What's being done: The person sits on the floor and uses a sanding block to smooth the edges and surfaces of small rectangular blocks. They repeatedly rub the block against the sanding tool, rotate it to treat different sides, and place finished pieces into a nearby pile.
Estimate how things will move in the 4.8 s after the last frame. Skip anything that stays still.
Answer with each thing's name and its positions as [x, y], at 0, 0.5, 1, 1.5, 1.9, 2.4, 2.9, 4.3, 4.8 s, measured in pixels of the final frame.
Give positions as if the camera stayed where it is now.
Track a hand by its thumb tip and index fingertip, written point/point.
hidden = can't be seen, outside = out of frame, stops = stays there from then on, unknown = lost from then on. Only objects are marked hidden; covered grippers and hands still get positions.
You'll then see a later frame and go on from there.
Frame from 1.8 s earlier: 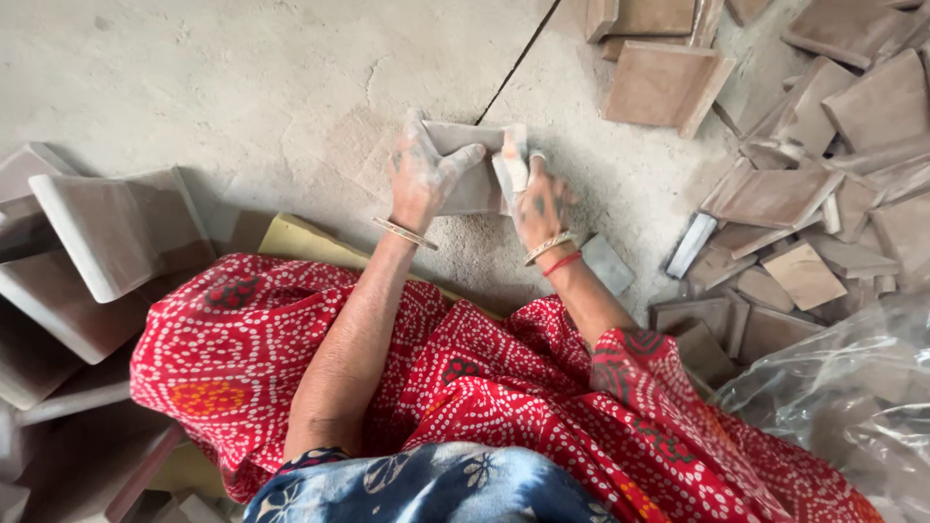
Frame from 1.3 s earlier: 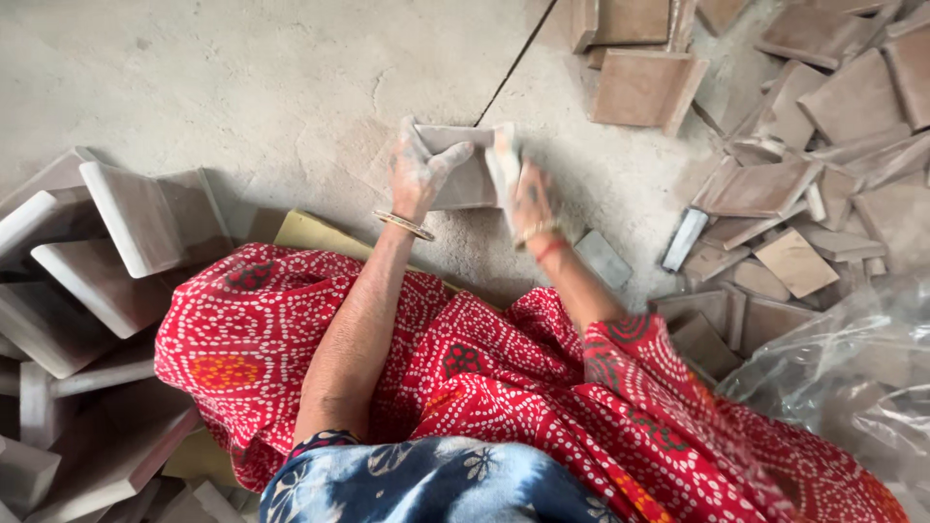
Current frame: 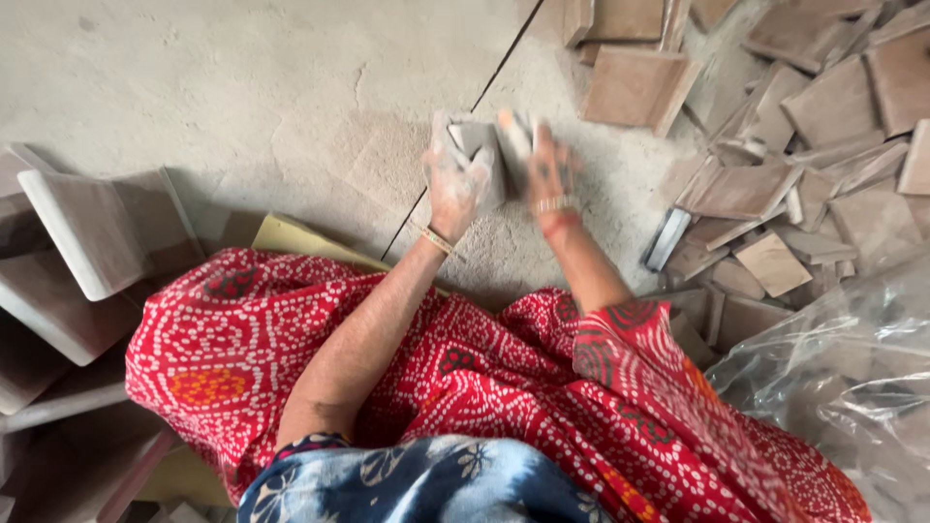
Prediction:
T-shaped brown wooden block: [480, 163] [490, 157] [463, 170] [453, 164] [463, 168] [462, 158] [465, 146] [456, 151] [484, 151]
grey sanding block: [516, 142] [543, 213] [486, 110] [479, 107] [492, 168] [495, 193] [497, 171] [480, 146] [529, 157]
left hand: [482, 151]/[467, 126] [480, 151]/[466, 123] [467, 152]/[449, 122] [452, 153]/[429, 126] [456, 155]/[441, 122] [451, 145]/[432, 122] [477, 170]/[451, 147] [460, 159]/[428, 157] [494, 174]/[467, 159]
right hand: [536, 155]/[535, 121] [535, 197]/[548, 194] [475, 116]/[484, 91] [466, 129]/[470, 100] [502, 175]/[507, 162] [496, 191]/[510, 179] [506, 161]/[508, 156] [495, 139]/[495, 127] [514, 146]/[522, 142]

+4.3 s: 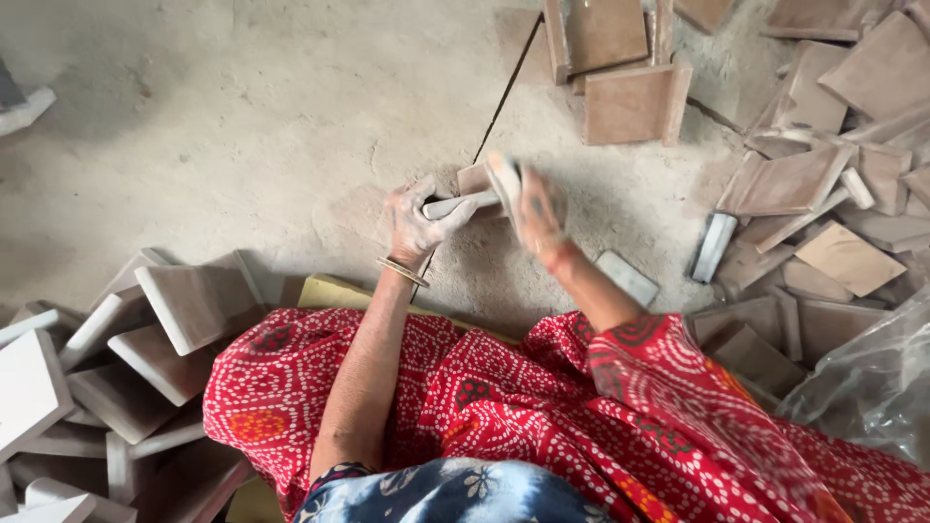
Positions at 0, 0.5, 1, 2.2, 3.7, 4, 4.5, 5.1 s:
T-shaped brown wooden block: [472, 196] [499, 192] [493, 192] [482, 194] [480, 189] [481, 188] [481, 177] [483, 191]
grey sanding block: [504, 186] [547, 188] [537, 165] [516, 171] [491, 125] [522, 196] [511, 166] [559, 212]
left hand: [476, 203]/[448, 206] [511, 211]/[485, 201] [512, 211]/[493, 189] [479, 210]/[449, 212] [485, 200]/[450, 204] [487, 196]/[452, 200] [489, 186]/[459, 181] [456, 231]/[469, 201]
right hand: [517, 177]/[516, 166] [531, 181]/[539, 176] [536, 171]/[546, 154] [529, 161]/[521, 136] [509, 124]/[514, 98] [528, 178]/[528, 158] [522, 164]/[529, 141] [574, 179]/[562, 187]

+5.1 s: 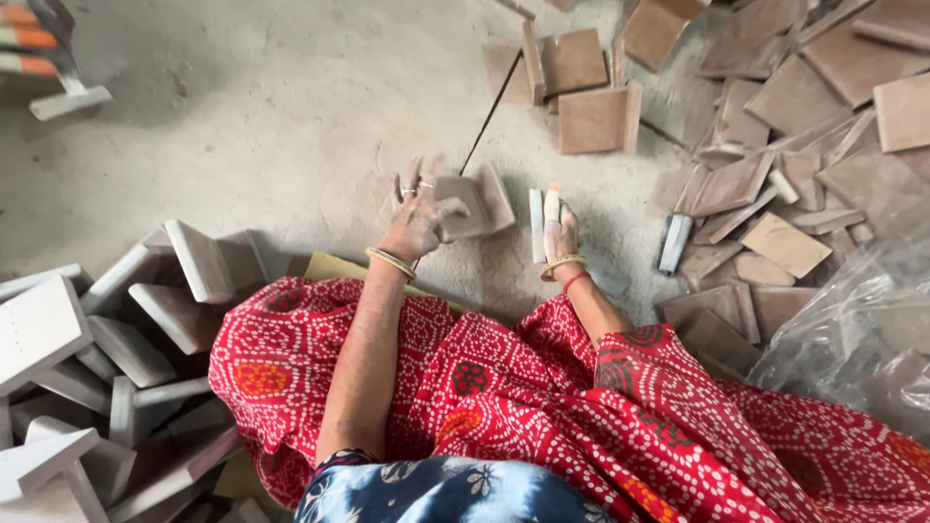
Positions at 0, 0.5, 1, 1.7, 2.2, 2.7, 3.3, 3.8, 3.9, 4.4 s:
T-shaped brown wooden block: [471, 205] [448, 223] [446, 224] [446, 224] [443, 230] [448, 222] [449, 222] [461, 195] [460, 198] [464, 204]
grey sanding block: [539, 225] [495, 251] [487, 214] [480, 212] [473, 196] [512, 268] [473, 169] [518, 266] [518, 254] [483, 197]
left hand: [446, 241]/[459, 213] [450, 213]/[419, 208] [454, 213]/[425, 203] [452, 214]/[424, 202] [447, 220]/[416, 207] [450, 216]/[416, 203] [450, 214]/[419, 201] [455, 202]/[432, 185] [459, 203]/[434, 188] [468, 201]/[434, 194]
right hand: [552, 195]/[541, 204] [497, 227]/[506, 220] [497, 208]/[498, 201] [493, 204]/[490, 187] [481, 193]/[479, 171] [513, 239]/[513, 245] [485, 170]/[482, 162] [516, 242]/[516, 243] [519, 228]/[515, 232] [495, 193]/[495, 192]

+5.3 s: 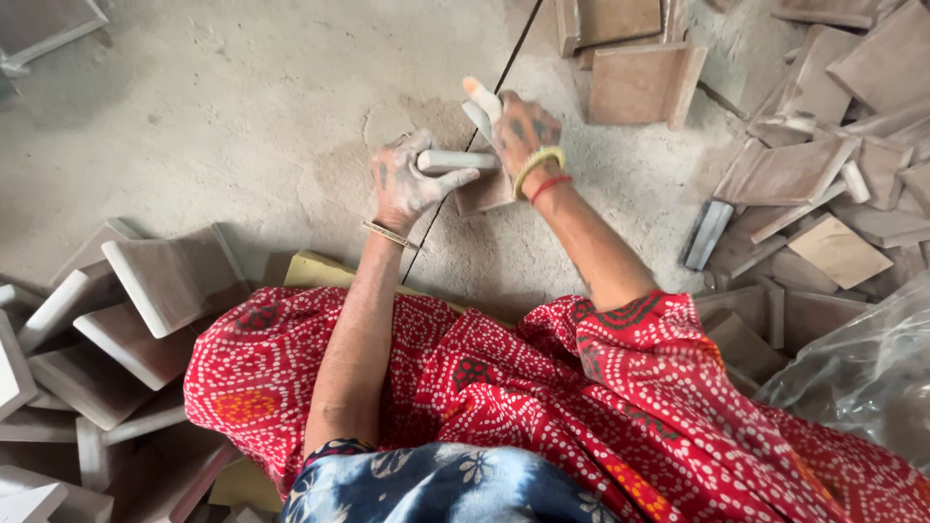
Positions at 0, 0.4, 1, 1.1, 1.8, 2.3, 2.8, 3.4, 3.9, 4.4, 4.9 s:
T-shaped brown wooden block: [471, 173] [480, 167] [482, 168] [480, 163] [483, 161] [482, 178] [491, 184] [489, 183] [495, 182] [496, 175] [488, 191]
grey sanding block: [481, 122] [528, 237] [526, 197] [523, 181] [557, 205] [547, 173] [539, 158] [531, 158] [532, 161] [586, 183] [539, 202]
left hand: [478, 170]/[436, 166] [482, 168]/[451, 154] [490, 165]/[451, 160] [491, 161]/[458, 149] [490, 178]/[465, 161] [475, 228]/[462, 192] [495, 247]/[479, 194] [494, 241]/[479, 213] [493, 239]/[483, 188] [475, 204]/[474, 182] [483, 203]/[481, 171]
right hand: [504, 121]/[506, 109] [538, 204]/[539, 200] [541, 177]/[545, 161] [535, 166]/[538, 154] [563, 176]/[566, 176] [533, 161]/[550, 156] [523, 150]/[539, 142] [531, 153]/[538, 144] [527, 152]/[533, 144] [585, 165]/[589, 158] [521, 175]/[529, 179]

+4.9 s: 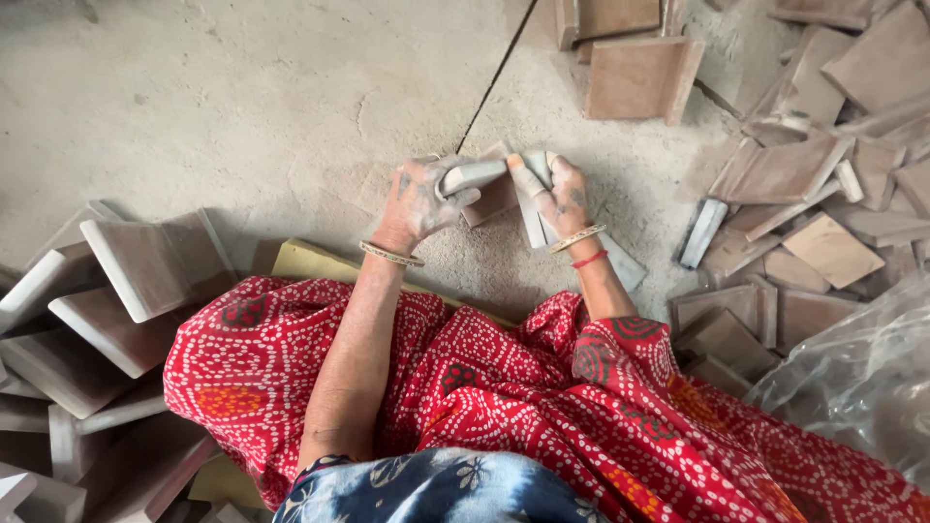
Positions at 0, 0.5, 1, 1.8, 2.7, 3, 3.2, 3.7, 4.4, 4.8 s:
T-shaped brown wooden block: [484, 185] [490, 190] [497, 188] [493, 181] [471, 158] [476, 160] [484, 156] [490, 143] [498, 137] [525, 139]
grey sanding block: [535, 198] [537, 174] [539, 179] [526, 156] [455, 202] [462, 161] [463, 149] [496, 105] [491, 98] [512, 84]
left hand: [479, 196]/[477, 164] [493, 198]/[489, 169] [495, 195]/[488, 164] [493, 180]/[470, 161] [398, 135]/[437, 123] [410, 133]/[453, 132] [426, 133]/[462, 118] [454, 113]/[469, 118] [484, 106]/[487, 94] [529, 164]/[538, 103]
right hand: [517, 169]/[525, 174] [528, 157]/[546, 141] [540, 172]/[552, 151] [527, 145]/[516, 148] [447, 207]/[457, 164] [449, 159]/[445, 132] [443, 135]/[444, 133] [480, 84]/[470, 110] [464, 89]/[464, 92] [535, 75]/[495, 55]

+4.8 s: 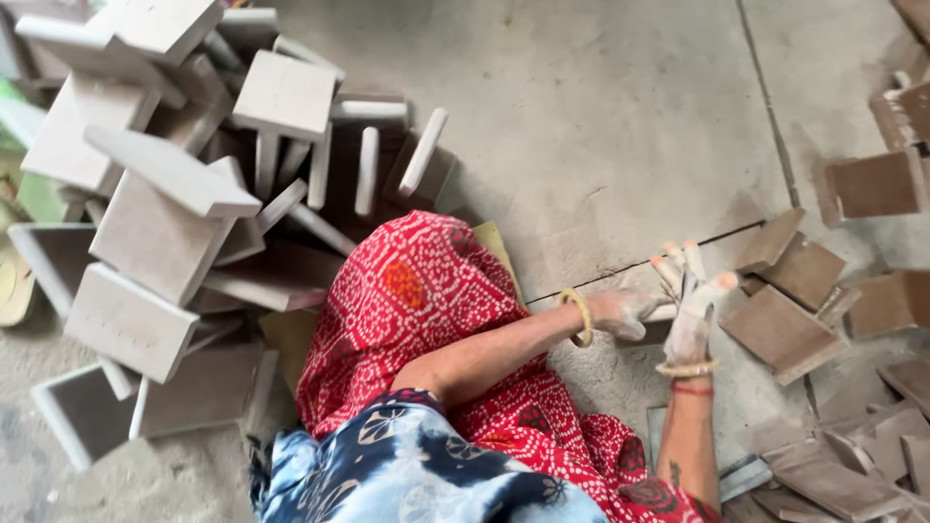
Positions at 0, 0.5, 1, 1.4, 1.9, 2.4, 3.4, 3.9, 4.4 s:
T-shaped brown wooden block: [648, 312] [619, 319] [585, 310] [588, 318] [607, 324] [614, 318] [574, 301] [594, 318] [594, 312]
grey sanding block: [687, 273] [641, 281] [628, 292] [626, 304] [567, 282] [630, 315] [626, 272] [633, 285] [619, 284]
left hand: [639, 331]/[676, 298] [615, 337]/[647, 292] [581, 321]/[587, 313] [579, 317]/[585, 314] [579, 323]/[582, 312] [599, 332]/[618, 319] [574, 258]/[604, 277] [615, 304]/[620, 302] [624, 288]/[610, 291]
right hand: [719, 282]/[683, 247] [634, 302]/[629, 290] [620, 290]/[610, 281] [625, 304]/[619, 289] [557, 275]/[565, 284] [630, 315]/[619, 294] [589, 260]/[605, 253] [648, 282]/[644, 268] [615, 282]/[606, 281]

